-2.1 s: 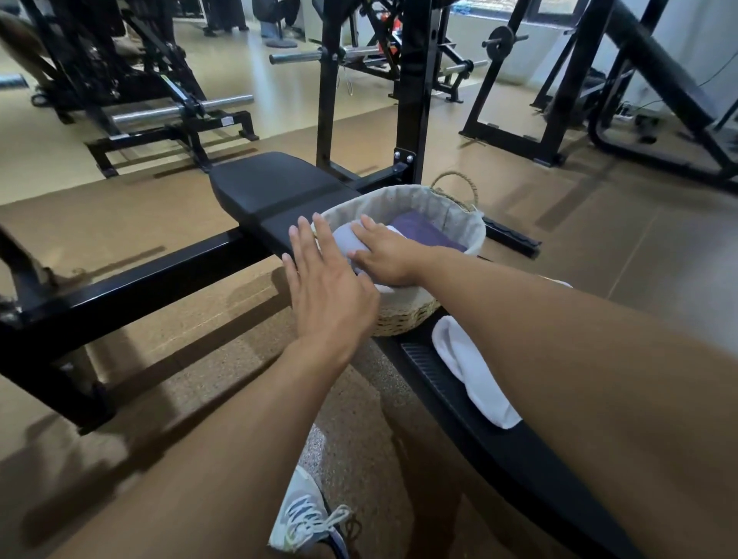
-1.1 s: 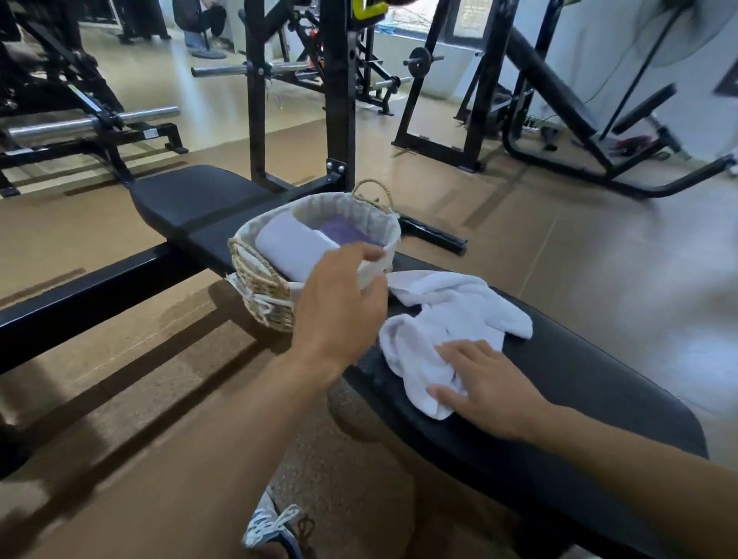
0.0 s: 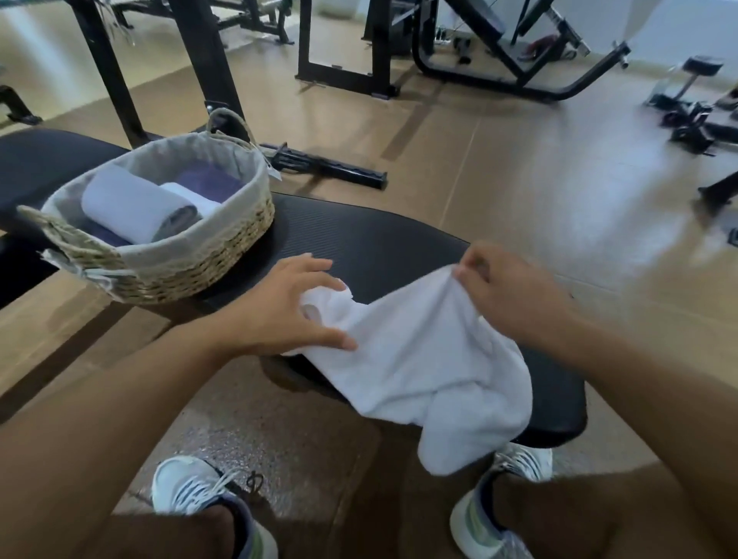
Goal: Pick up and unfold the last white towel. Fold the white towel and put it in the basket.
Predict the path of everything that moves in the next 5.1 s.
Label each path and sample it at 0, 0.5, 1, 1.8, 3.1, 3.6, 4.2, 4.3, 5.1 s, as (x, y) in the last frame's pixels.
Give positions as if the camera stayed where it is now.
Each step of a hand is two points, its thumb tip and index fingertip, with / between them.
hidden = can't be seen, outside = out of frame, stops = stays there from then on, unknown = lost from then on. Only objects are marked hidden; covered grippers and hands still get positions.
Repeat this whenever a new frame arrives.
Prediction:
white towel: (429, 360) (424, 325) (441, 331) (407, 339) (398, 317) (403, 344) (399, 350) (401, 351) (410, 328)
left hand: (356, 348)/(347, 299) (306, 243)/(279, 275) (300, 332)/(285, 332) (345, 263)/(330, 310) (278, 282)/(274, 267) (291, 215)/(280, 211) (297, 227)/(293, 212) (285, 221)/(286, 211) (245, 222)/(263, 222)
right hand: (454, 263)/(460, 277) (488, 227)/(494, 257) (502, 249)/(531, 270) (435, 302)/(433, 323) (419, 321)/(405, 273) (374, 284)/(402, 303) (331, 260)/(347, 263) (334, 257)/(373, 258) (416, 195)/(405, 171)

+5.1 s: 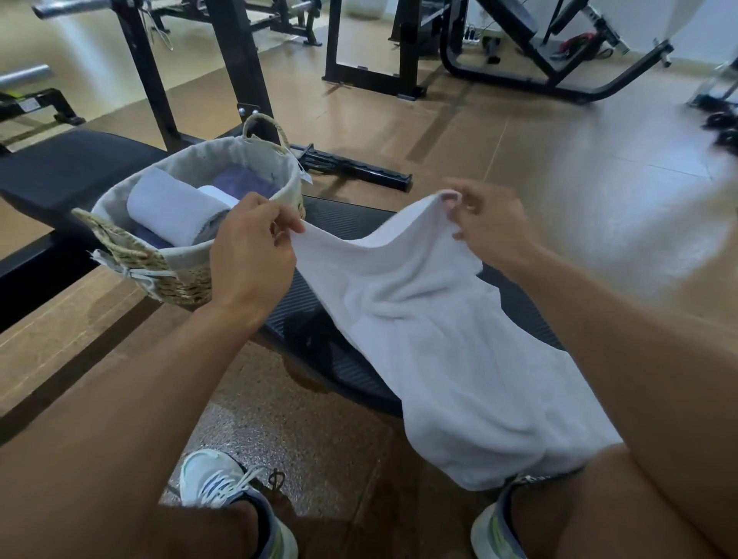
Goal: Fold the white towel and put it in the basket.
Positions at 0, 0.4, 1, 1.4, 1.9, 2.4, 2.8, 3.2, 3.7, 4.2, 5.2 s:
white towel: (444, 340) (439, 344) (443, 335) (426, 315) (416, 352) (403, 341) (432, 366) (427, 369) (419, 353) (424, 358) (431, 359)
left hand: (282, 228)/(299, 228) (370, 288)/(359, 269) (375, 296)/(362, 261) (576, 394)/(548, 374) (434, 391)/(436, 386) (340, 287)/(335, 295) (395, 342)/(389, 342) (356, 267)/(348, 279) (347, 258)/(336, 267) (355, 279)/(338, 277) (354, 285)/(358, 266)
right hand: (451, 203)/(440, 179) (451, 306)/(448, 266) (536, 401)/(575, 403) (524, 306)/(498, 274) (485, 327)/(492, 334) (472, 324)/(473, 330) (512, 412)/(510, 410) (516, 305)/(506, 308) (494, 263)/(497, 274) (483, 274)/(495, 282) (534, 271)/(530, 273)

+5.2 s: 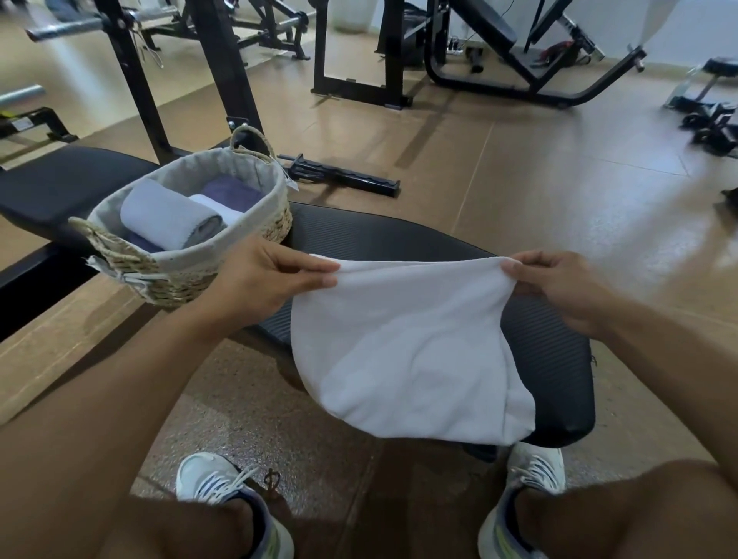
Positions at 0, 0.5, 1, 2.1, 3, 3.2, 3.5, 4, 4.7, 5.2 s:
white towel: (409, 348) (410, 351) (408, 345) (412, 352) (385, 348) (344, 322) (341, 327) (371, 389) (412, 336) (416, 303)
left hand: (332, 279)/(337, 262) (329, 282)/(325, 282) (324, 246)/(322, 245) (323, 290)/(315, 280) (289, 265)/(285, 269) (203, 240)/(255, 250) (246, 202)/(231, 218) (296, 309)/(240, 298) (311, 234)/(309, 228) (340, 216)/(345, 215)
right hand: (504, 263)/(502, 266) (500, 263)/(498, 262) (503, 269)/(498, 267) (509, 265)/(511, 262) (494, 267)/(497, 266) (511, 245)/(503, 247) (493, 243)/(500, 248) (496, 333)/(484, 331) (536, 234)/(530, 235) (525, 219)/(524, 226)

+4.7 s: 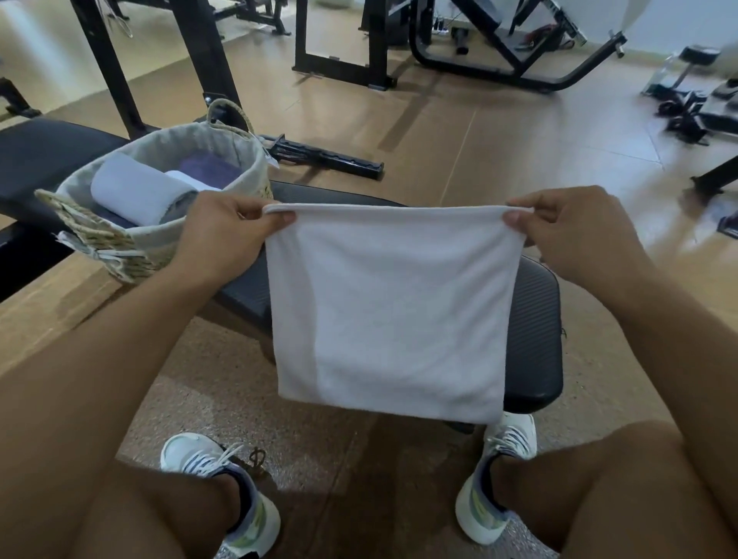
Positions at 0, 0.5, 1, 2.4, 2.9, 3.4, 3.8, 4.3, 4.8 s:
white towel: (392, 309) (396, 279) (400, 278) (398, 286) (400, 289) (396, 289) (408, 291) (411, 296) (426, 294)
left hand: (291, 208)/(289, 203) (320, 192)/(326, 191) (313, 232)/(319, 233) (302, 302)/(305, 283) (315, 257)/(307, 225) (376, 273)/(362, 239) (380, 281)/(358, 239) (393, 294)/(359, 248) (440, 318)/(419, 271)
right hand: (510, 209)/(505, 210) (502, 196)/(500, 203) (489, 243)/(490, 244) (495, 325)/(502, 311) (468, 267)/(473, 245) (413, 280)/(417, 248) (452, 274)/(471, 256) (466, 286)/(476, 291) (469, 237)/(475, 237)

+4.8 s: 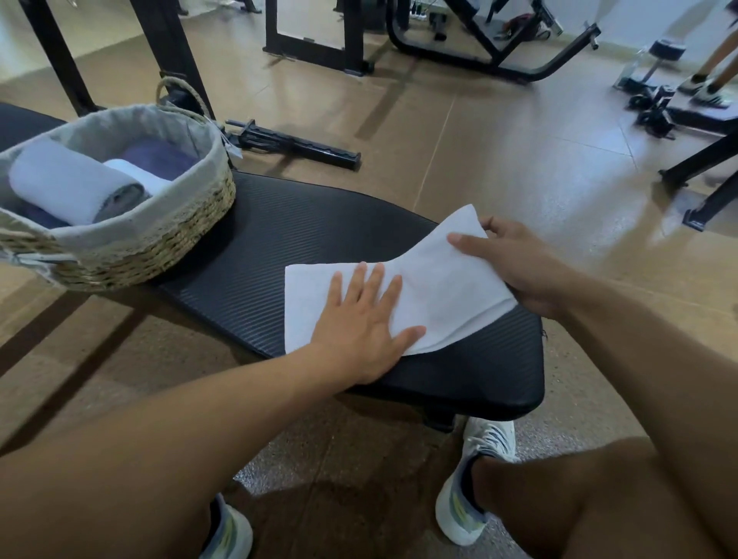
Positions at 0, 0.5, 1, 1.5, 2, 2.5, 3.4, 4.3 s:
white towel: (404, 297) (342, 320) (340, 309) (336, 310) (337, 310) (335, 312) (355, 318) (349, 299)
left hand: (418, 323)/(396, 271) (284, 265)/(293, 271) (284, 270)/(295, 276) (306, 263)/(309, 225) (336, 310)/(311, 260) (333, 311)/(314, 262) (329, 281)/(306, 287) (322, 295)/(322, 265)
right hand: (449, 237)/(455, 236) (324, 275)/(330, 255) (296, 289)/(308, 268) (343, 254)/(319, 234) (338, 289)/(345, 251) (337, 293)/(342, 254) (340, 296)/(349, 229) (377, 307)/(377, 249)

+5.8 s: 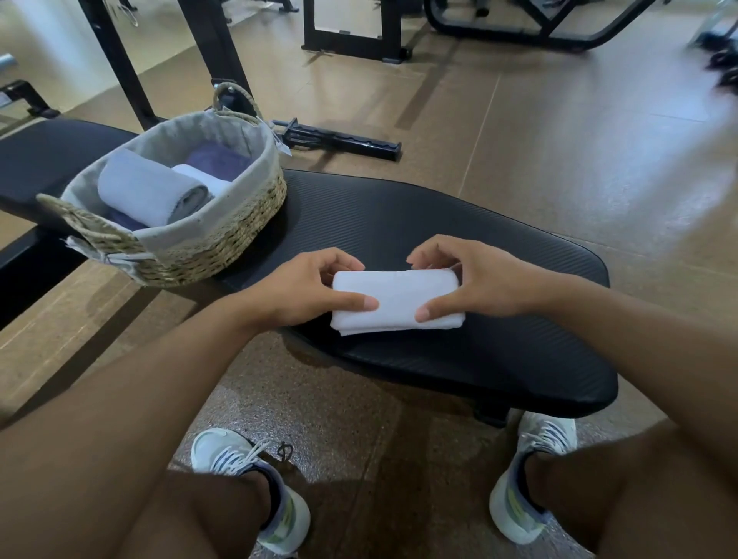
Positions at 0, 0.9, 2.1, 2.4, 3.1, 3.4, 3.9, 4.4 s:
white towel: (398, 301) (404, 277) (390, 306) (392, 292) (385, 310) (381, 304) (376, 307) (374, 291)
left hand: (376, 307)/(365, 277) (397, 322)/(382, 293) (382, 316)/(367, 286) (376, 269)/(377, 261) (370, 251)/(364, 263) (364, 243)/(355, 260) (346, 240)/(343, 264) (345, 226)/(353, 241)
right hand: (416, 316)/(411, 268) (423, 264)/(423, 208) (394, 326)/(383, 287) (401, 276)/(381, 258) (382, 284)/(357, 268) (375, 273)/(351, 256) (374, 277)/(354, 253) (373, 259)/(357, 239)

